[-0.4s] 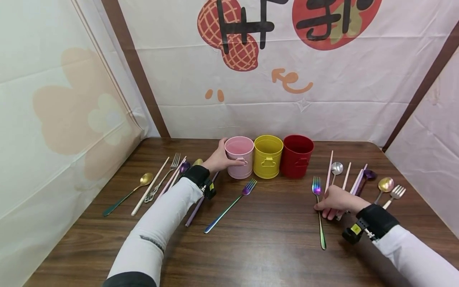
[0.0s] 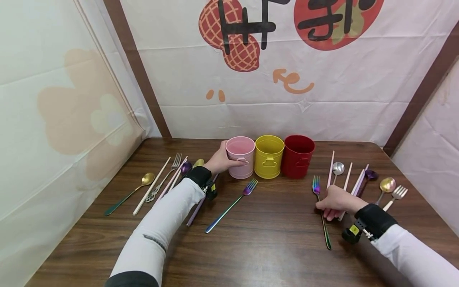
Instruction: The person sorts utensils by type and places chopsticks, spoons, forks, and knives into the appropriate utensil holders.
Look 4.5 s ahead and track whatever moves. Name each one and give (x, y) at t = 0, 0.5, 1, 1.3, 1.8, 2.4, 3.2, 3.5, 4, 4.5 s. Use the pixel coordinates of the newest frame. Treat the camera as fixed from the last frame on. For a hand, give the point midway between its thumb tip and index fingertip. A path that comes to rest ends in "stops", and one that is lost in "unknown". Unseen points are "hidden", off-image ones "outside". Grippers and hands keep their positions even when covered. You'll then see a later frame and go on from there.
iridescent fork with green-tinted handle: (321, 211) (327, 213) (338, 177) (345, 135) (312, 102) (260, 122) (243, 140) (233, 140) stops
right hand: (310, 210) (315, 208) (327, 175) (331, 137) (295, 107) (246, 127) (233, 146) (232, 145) (244, 139) (252, 134)

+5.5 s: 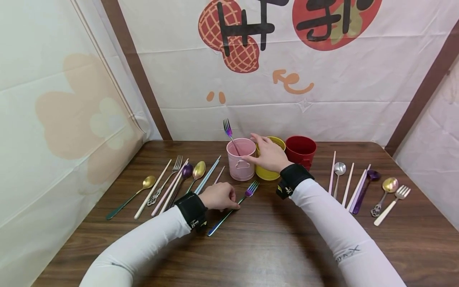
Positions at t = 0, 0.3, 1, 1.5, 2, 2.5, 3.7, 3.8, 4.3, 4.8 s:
iridescent fork with blue-tinted handle: (234, 208) (233, 208) (224, 205) (214, 191) (211, 165) (205, 115) (232, 141) (232, 141) (232, 142) (237, 137)
left hand: (226, 205) (226, 206) (218, 201) (207, 188) (203, 165) (198, 119) (220, 144) (220, 145) (218, 145) (210, 138)

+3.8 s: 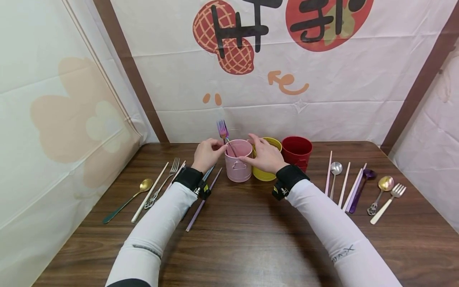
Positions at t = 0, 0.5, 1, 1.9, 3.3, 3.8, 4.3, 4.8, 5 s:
pink chopstick: (328, 174) (328, 174) (328, 174) (328, 174) (328, 168) (345, 112) (336, 91) (295, 120) (284, 130)
left hand: (216, 146) (214, 146) (206, 140) (256, 139) (257, 147) stops
right hand: (235, 146) (235, 146) (235, 145) (315, 149) (319, 173) (330, 122) (309, 104) (277, 130) (269, 139)

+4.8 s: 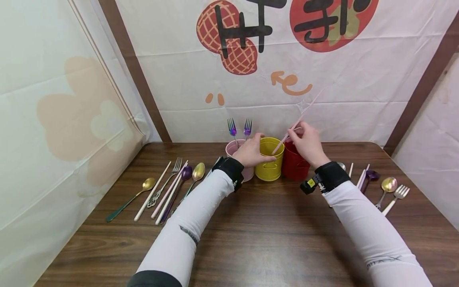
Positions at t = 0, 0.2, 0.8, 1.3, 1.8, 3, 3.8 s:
pink chopstick: (298, 121) (287, 131) (283, 133) (270, 131) stops
silver spoon: (341, 167) (341, 167) (341, 167) (341, 167) (341, 167) (341, 167) (334, 185)
left hand: (260, 147) (260, 147) (260, 148) (260, 148) (260, 148) (285, 144) (284, 147)
right hand: (279, 130) (272, 140) (272, 141) (281, 137) (296, 136) (327, 166) (324, 186)

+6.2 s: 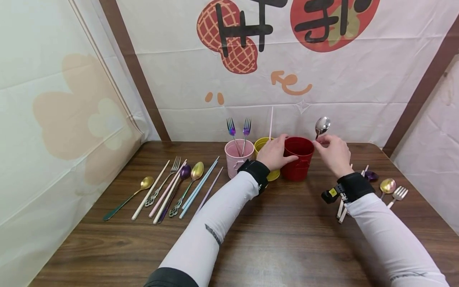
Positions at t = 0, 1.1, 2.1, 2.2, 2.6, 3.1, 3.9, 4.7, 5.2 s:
silver spoon: (315, 140) (294, 141) stops
white chopstick: (341, 207) (341, 207) (341, 207) (341, 207) (341, 207) (349, 195) (343, 181) (326, 97) (296, 116)
left hand: (283, 147) (282, 147) (264, 145) (262, 145) stops
right hand: (305, 141) (300, 146) (323, 154) (328, 161) (342, 184) (337, 189) (332, 176) (313, 103) (286, 118)

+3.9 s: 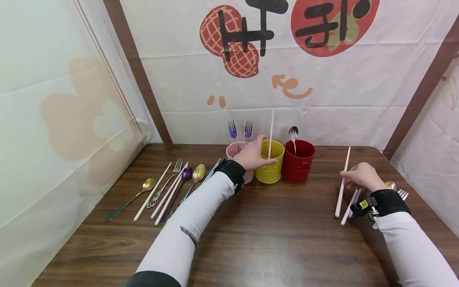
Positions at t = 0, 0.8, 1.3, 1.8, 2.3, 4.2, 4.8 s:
white chopstick: (343, 182) (326, 102) (297, 120) (287, 127) (286, 132) (268, 136) (268, 136)
right hand: (332, 178) (313, 106) (286, 121) (277, 137) (275, 143) (344, 193) (339, 197)

